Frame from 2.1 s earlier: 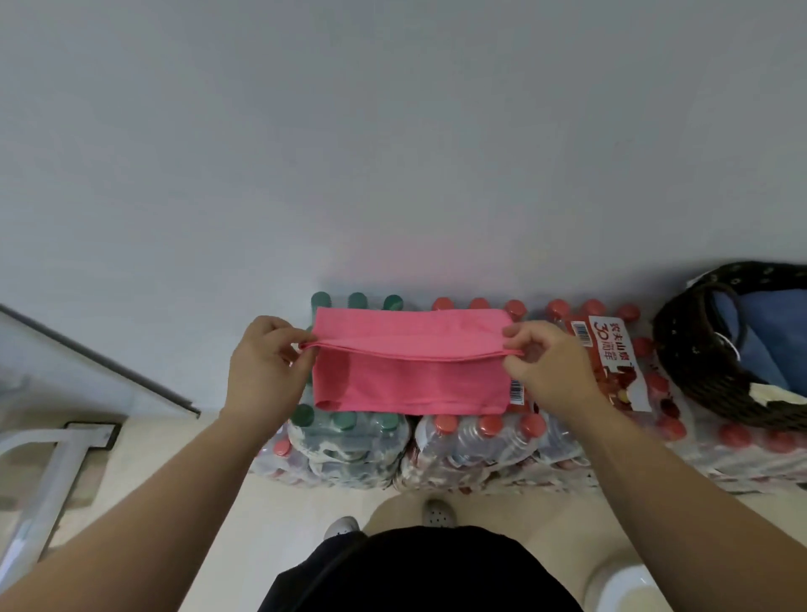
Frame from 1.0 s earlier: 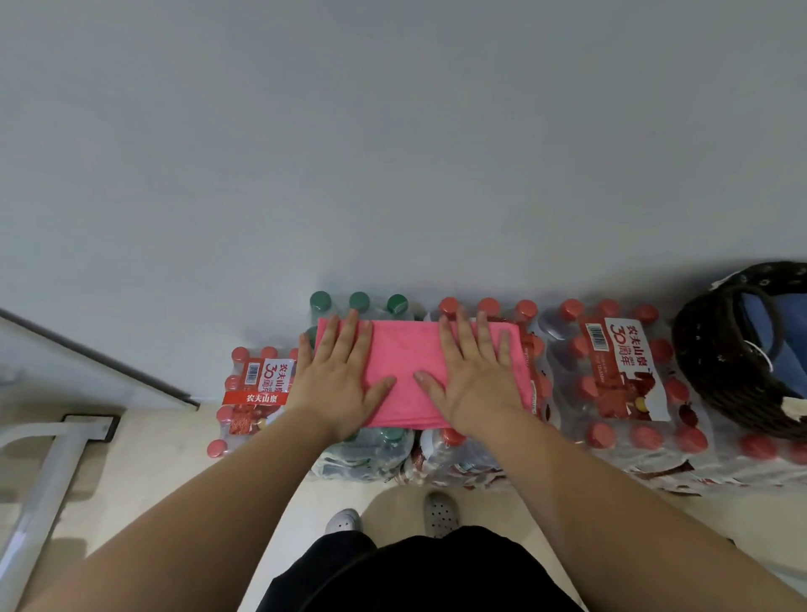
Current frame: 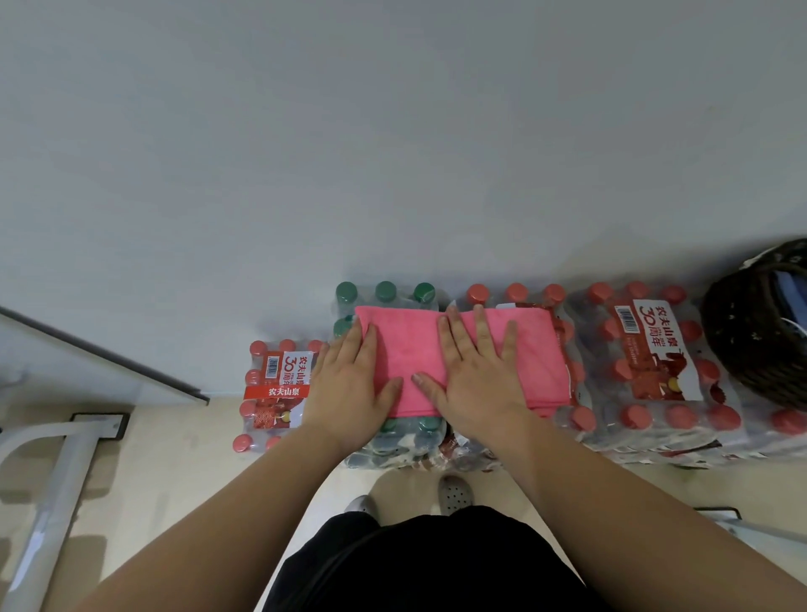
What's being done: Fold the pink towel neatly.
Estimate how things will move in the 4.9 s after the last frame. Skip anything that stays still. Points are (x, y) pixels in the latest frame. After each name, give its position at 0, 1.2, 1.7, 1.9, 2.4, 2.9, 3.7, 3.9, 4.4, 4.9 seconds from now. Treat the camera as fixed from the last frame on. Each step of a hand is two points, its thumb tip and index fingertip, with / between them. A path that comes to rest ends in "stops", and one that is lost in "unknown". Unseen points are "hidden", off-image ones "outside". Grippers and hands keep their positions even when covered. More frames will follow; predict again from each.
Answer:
pink towel: (454, 360) (523, 353) (516, 353) (518, 354) (512, 357) (510, 357) (548, 341) (558, 347) (560, 349) (553, 344)
left hand: (400, 374)/(368, 321) (548, 360)/(554, 342) (556, 376)/(538, 307) (559, 377)/(543, 306) (479, 348)/(460, 311) (491, 341)/(479, 337) (536, 313)/(525, 322) (538, 337)/(540, 335) (563, 346)/(545, 294) (562, 359)/(547, 294)
right hand: (416, 369)/(446, 315) (572, 357)/(550, 333) (560, 379)/(551, 333) (559, 381)/(557, 333) (504, 351)/(516, 296) (507, 363)/(519, 306) (559, 366)/(556, 318) (585, 352)/(567, 310) (593, 352)/(565, 309) (563, 355)/(561, 307)

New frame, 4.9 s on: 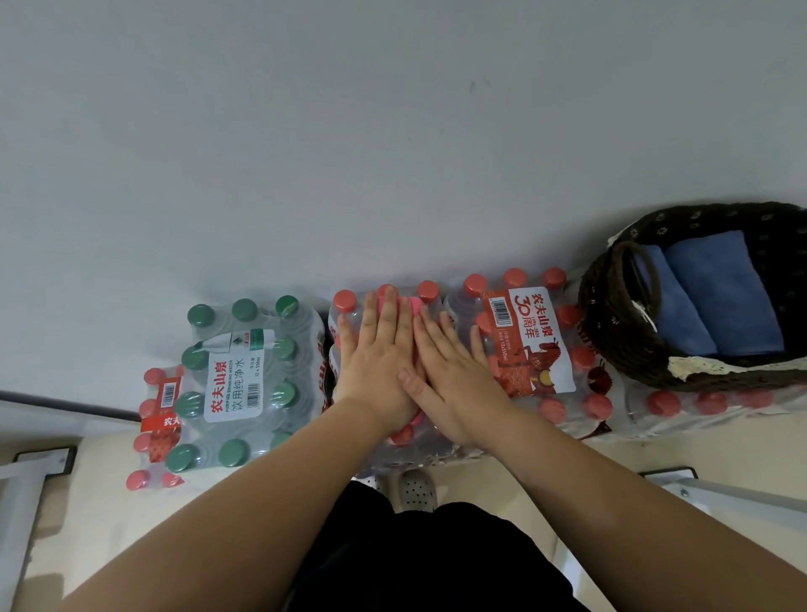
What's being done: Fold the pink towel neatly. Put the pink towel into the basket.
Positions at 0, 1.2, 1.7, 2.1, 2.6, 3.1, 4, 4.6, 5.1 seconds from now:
pink towel: (409, 351) (440, 327) (773, 259) outside (749, 288) (769, 287) (776, 270) (772, 266) (784, 292)
left hand: (427, 364)/(406, 296) (431, 328)/(440, 279) (778, 250)/outside outside (757, 343)/(734, 263) (762, 327)/(754, 269) (760, 317)/(742, 258) (758, 328)/(746, 257) outside
right hand: (401, 368)/(417, 310) (441, 327)/(467, 267) outside outside (797, 267)/(789, 251) (782, 312)/(769, 248) (748, 289)/(761, 250) (740, 275)/(738, 256) outside

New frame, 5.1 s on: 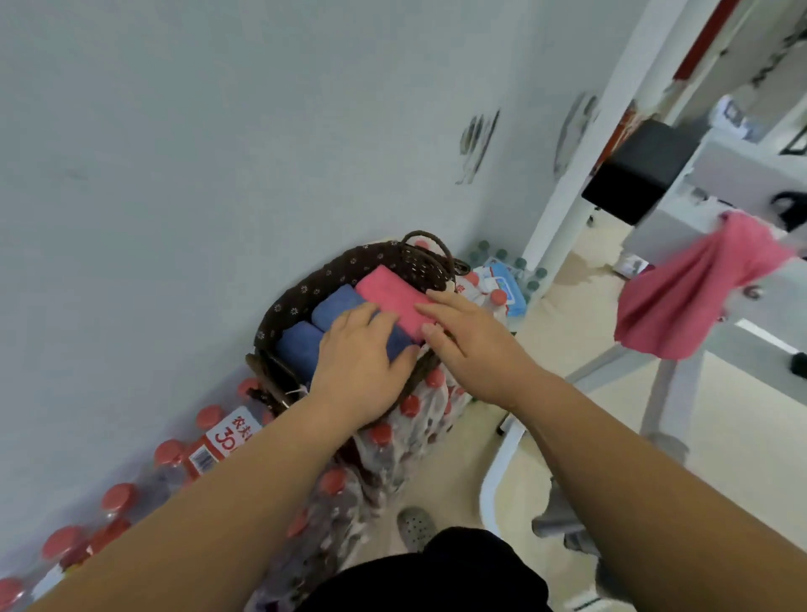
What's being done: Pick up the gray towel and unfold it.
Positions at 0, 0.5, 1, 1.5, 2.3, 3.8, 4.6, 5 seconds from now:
gray towel: (559, 515) (559, 515) (701, 534) (709, 537) outside outside outside outside
left hand: (418, 343)/(398, 311) (553, 509)/(544, 454) (667, 600)/(659, 520) (638, 555)/(642, 547) outside outside outside outside
right hand: (423, 325)/(417, 303) (597, 505)/(607, 463) (657, 602)/(675, 558) (678, 605)/(667, 579) outside/(588, 599) outside (294, 559)/(285, 561) (250, 467)/(245, 466)

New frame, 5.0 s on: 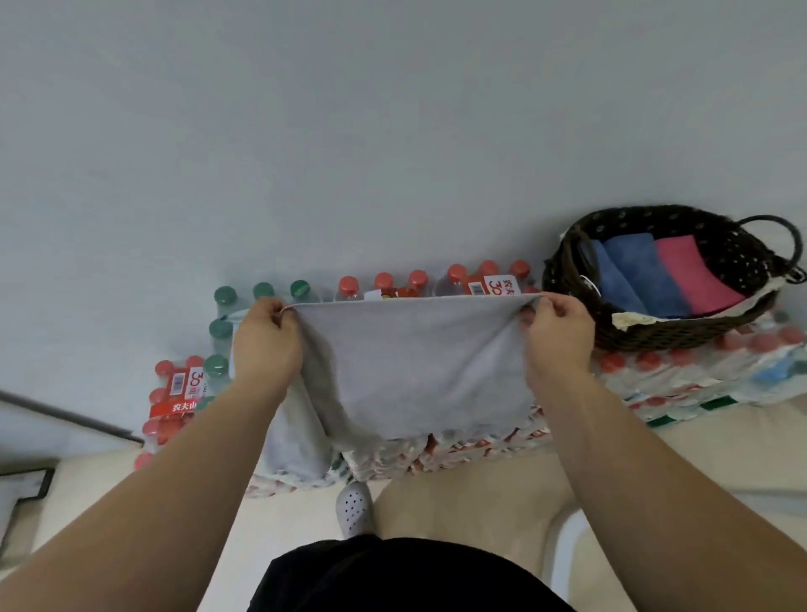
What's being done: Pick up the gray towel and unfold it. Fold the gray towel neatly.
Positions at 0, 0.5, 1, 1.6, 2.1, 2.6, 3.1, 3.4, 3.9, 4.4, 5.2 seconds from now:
gray towel: (403, 372) (416, 328) (425, 326) (437, 321) (438, 325) (396, 326) (350, 324) (332, 323) (316, 324) (315, 321) (300, 321)
left hand: (283, 309)/(292, 308) (369, 309)/(364, 281) (414, 320)/(389, 276) (371, 348)/(338, 316) (300, 353)/(304, 363) (189, 283)/(194, 304) (208, 328)/(205, 331) (185, 361)/(196, 339) (180, 380)/(190, 352) (185, 381)/(190, 339) (162, 408)/(164, 382)
right hand: (539, 296)/(531, 294) (451, 309)/(482, 278) (453, 299)/(476, 267) (396, 321)/(400, 277) (363, 348)/(360, 299) (362, 346)/(360, 300) (283, 340)/(302, 301) (211, 333)/(245, 291) (179, 329)/(203, 295) (173, 294)/(214, 298) (140, 294)/(174, 279)

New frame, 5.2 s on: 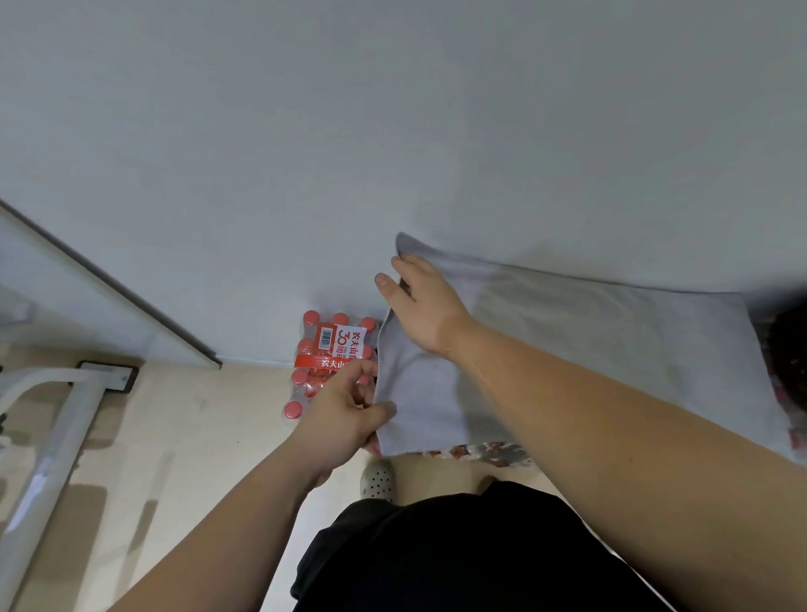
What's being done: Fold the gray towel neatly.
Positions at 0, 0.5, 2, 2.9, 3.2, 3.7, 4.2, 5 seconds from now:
gray towel: (567, 353) (677, 361) (694, 382) (673, 365) (686, 365) (680, 372) (567, 360) (520, 362)
left hand: (394, 406)/(392, 377) (557, 421)/(563, 378) (633, 399)/(629, 401) (592, 483)/(580, 492) (613, 434)/(593, 442) (586, 442)/(581, 444) (452, 433)/(450, 437) (419, 393)/(418, 381)
right hand: (380, 275)/(394, 259) (543, 265)/(531, 249) (657, 348)/(641, 307) (571, 344)/(560, 316) (581, 333)/(571, 304) (570, 331)/(570, 290) (436, 326)/(453, 283) (537, 333)/(549, 304)

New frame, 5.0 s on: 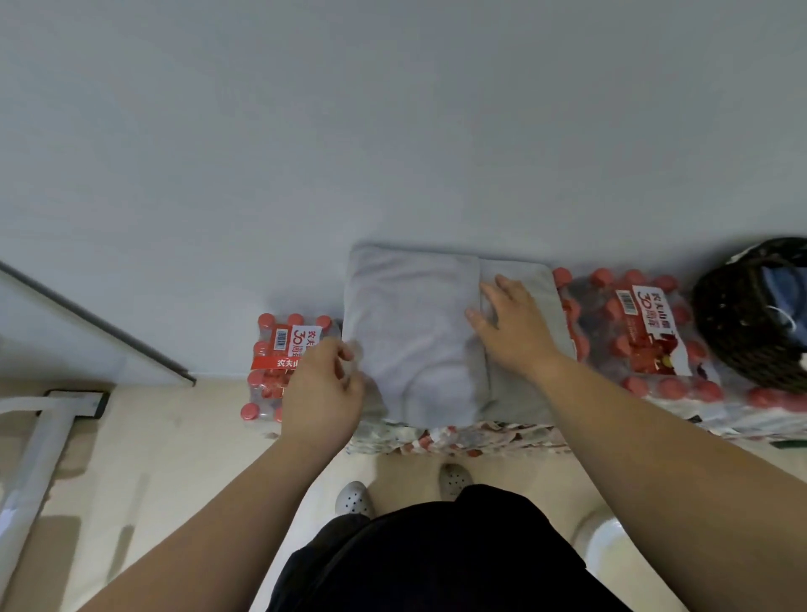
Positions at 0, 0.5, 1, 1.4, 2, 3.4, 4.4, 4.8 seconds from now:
gray towel: (451, 338) (458, 339) (472, 342) (469, 344) (479, 347) (511, 337) (477, 361) (478, 371)
left hand: (352, 374)/(350, 362) (490, 385)/(474, 395) (495, 403)/(491, 408) (486, 403)/(482, 402) (475, 418)/(480, 416) (548, 386)/(550, 375) (445, 431)/(413, 383) (450, 396)/(427, 351)
right hand: (469, 311)/(483, 283) (485, 314)/(482, 280) (491, 316)/(479, 284) (480, 309)/(473, 273) (493, 296)/(476, 270) (533, 329)/(526, 279) (500, 387)/(510, 329) (512, 372)/(526, 325)

